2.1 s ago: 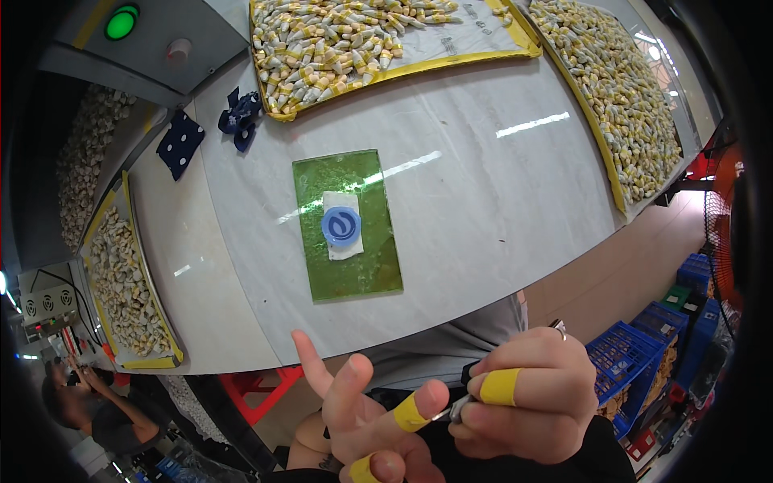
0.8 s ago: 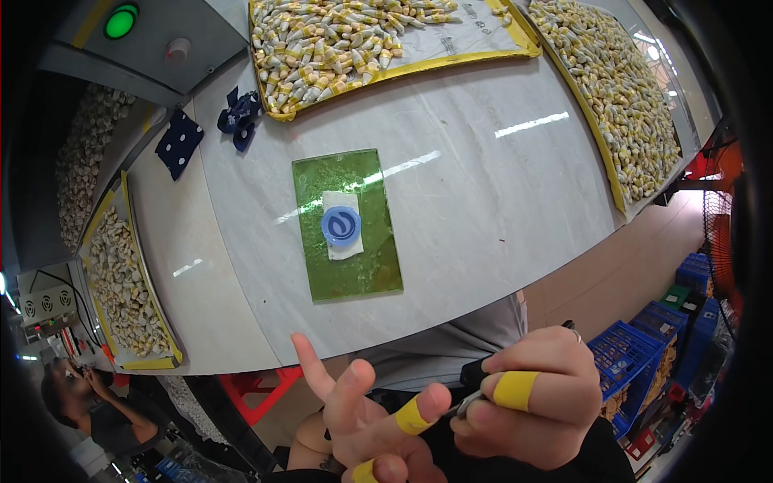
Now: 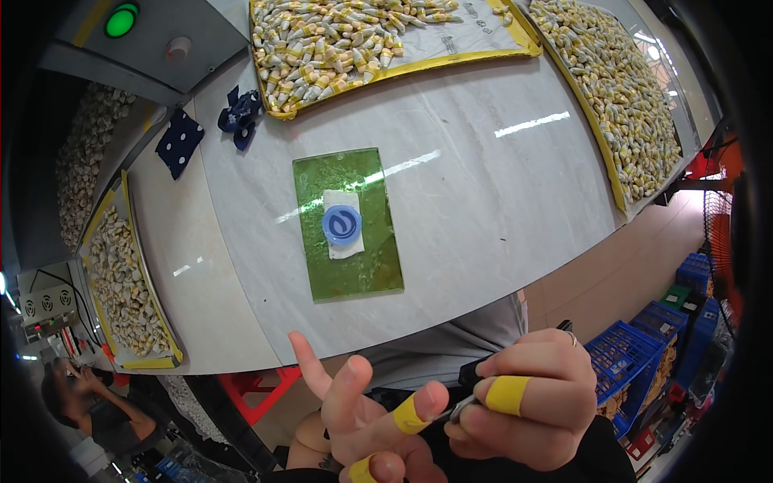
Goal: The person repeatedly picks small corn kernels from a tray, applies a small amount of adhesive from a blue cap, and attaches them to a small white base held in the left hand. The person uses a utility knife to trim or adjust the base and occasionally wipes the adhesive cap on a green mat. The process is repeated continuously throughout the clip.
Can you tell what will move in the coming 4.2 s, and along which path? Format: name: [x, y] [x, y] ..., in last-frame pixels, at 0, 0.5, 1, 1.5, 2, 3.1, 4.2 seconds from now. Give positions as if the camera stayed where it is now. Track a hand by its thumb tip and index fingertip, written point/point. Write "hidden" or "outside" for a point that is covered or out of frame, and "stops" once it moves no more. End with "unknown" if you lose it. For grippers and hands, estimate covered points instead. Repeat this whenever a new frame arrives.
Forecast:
black utility knife: [493, 383] [547, 250] [524, 204] stops
left hand: [411, 464]/[423, 435] [396, 411]/[352, 409] [428, 415]/[424, 419] [433, 422]/[439, 417] [460, 407]/[463, 409] [453, 424]/[456, 397] [464, 434]/[460, 405]
right hand: [431, 428]/[465, 420] [502, 269]/[531, 255] [478, 355]/[495, 342] [448, 426]/[449, 420] [449, 424]/[451, 413] [455, 458]/[471, 428] outside/[552, 459]

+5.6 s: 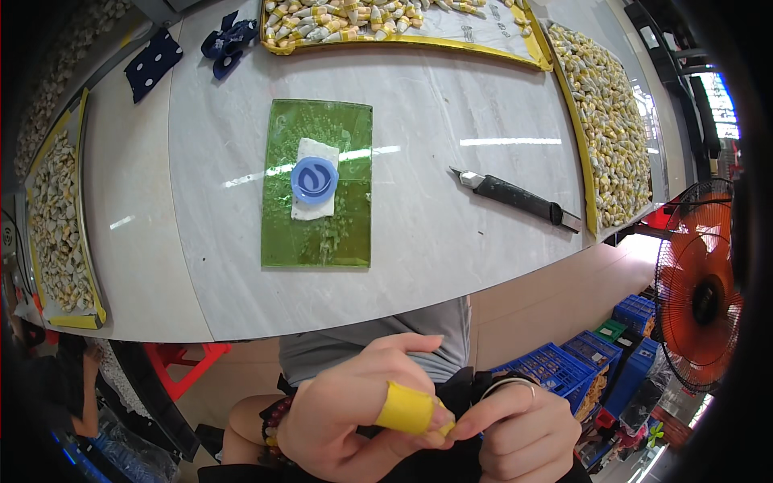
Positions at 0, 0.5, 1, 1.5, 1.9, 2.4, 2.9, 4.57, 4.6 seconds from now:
left hand: [434, 447]/[429, 413] [435, 438]/[416, 386] [434, 436]/[393, 385] [448, 425]/[399, 358] [440, 439]/[429, 403] [436, 429]/[367, 391] [438, 436]/[436, 399] [438, 433]/[411, 442] [439, 434]/[411, 443]
right hand: [481, 465]/[505, 456] outside/[492, 471] outside/[519, 466] outside/[500, 466] outside/[525, 468] outside/[515, 469] outside/[515, 468] outside/[527, 467] outside/[526, 467]

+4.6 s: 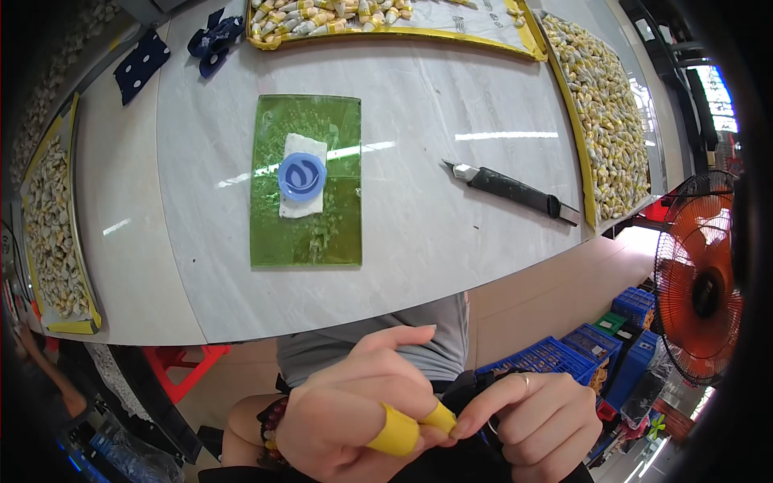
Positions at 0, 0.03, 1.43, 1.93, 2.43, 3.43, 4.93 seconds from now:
left hand: [436, 436]/[409, 446] [438, 437]/[409, 446] [432, 434]/[396, 433] [449, 431]/[411, 441] [444, 427]/[417, 409] [441, 432]/[408, 410] [440, 420]/[415, 437]
right hand: outside/[529, 468] outside/[528, 469] outside/[535, 464] outside/[521, 470] [511, 482]/[522, 460] outside/[519, 467] outside/[524, 460]

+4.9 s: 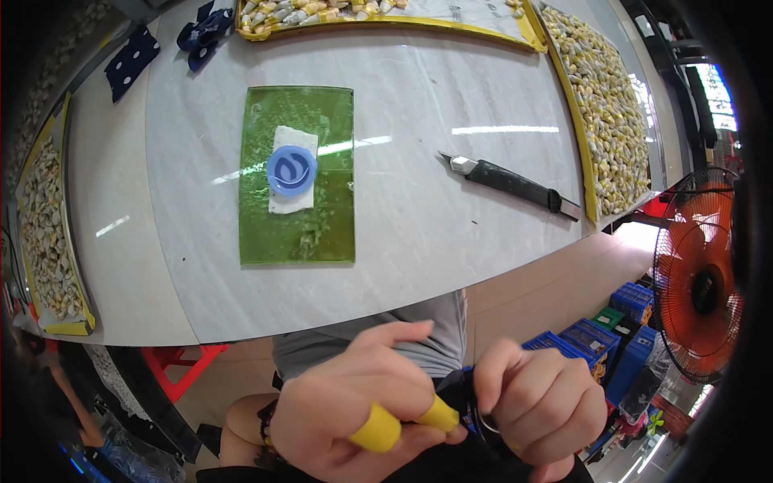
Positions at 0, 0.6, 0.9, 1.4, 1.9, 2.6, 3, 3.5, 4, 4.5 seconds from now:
left hand: [439, 425]/[414, 443] [423, 442]/[424, 428] [439, 435]/[428, 423] [431, 423]/[407, 447] [433, 425]/[387, 446] [449, 415]/[420, 440] [438, 415]/[416, 431] [433, 417]/[419, 423] [441, 417]/[393, 452] [429, 433]/[414, 440]
right hand: outside/[525, 465] [442, 415]/[455, 407] [446, 403]/[457, 401] [452, 412]/[456, 401] [441, 425]/[444, 408] [447, 393]/[453, 398] [448, 386]/[445, 388] [436, 401]/[448, 387] [441, 395]/[443, 390] [438, 401]/[442, 396]

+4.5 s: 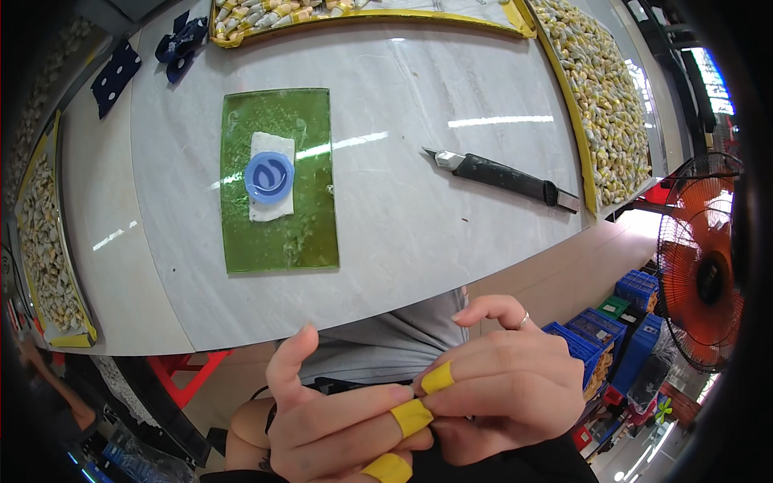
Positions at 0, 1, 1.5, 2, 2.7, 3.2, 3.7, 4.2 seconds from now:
black utility knife: [502, 176] [502, 176] [502, 176] [502, 176] [502, 176] [512, 200] [459, 373] [448, 381]
left hand: [422, 436]/[405, 444] [424, 429]/[404, 442] [421, 407]/[407, 433] [449, 431]/[431, 408] [413, 457]/[404, 431] outside/[392, 423] [396, 482]/[388, 455] outside/[391, 434]
right hand: [430, 404]/[431, 400] [419, 404]/[435, 410] [402, 407]/[428, 388] [459, 389]/[457, 373] [509, 230]/[537, 183] [499, 209]/[507, 184] [403, 398]/[438, 349] [394, 401]/[427, 360]

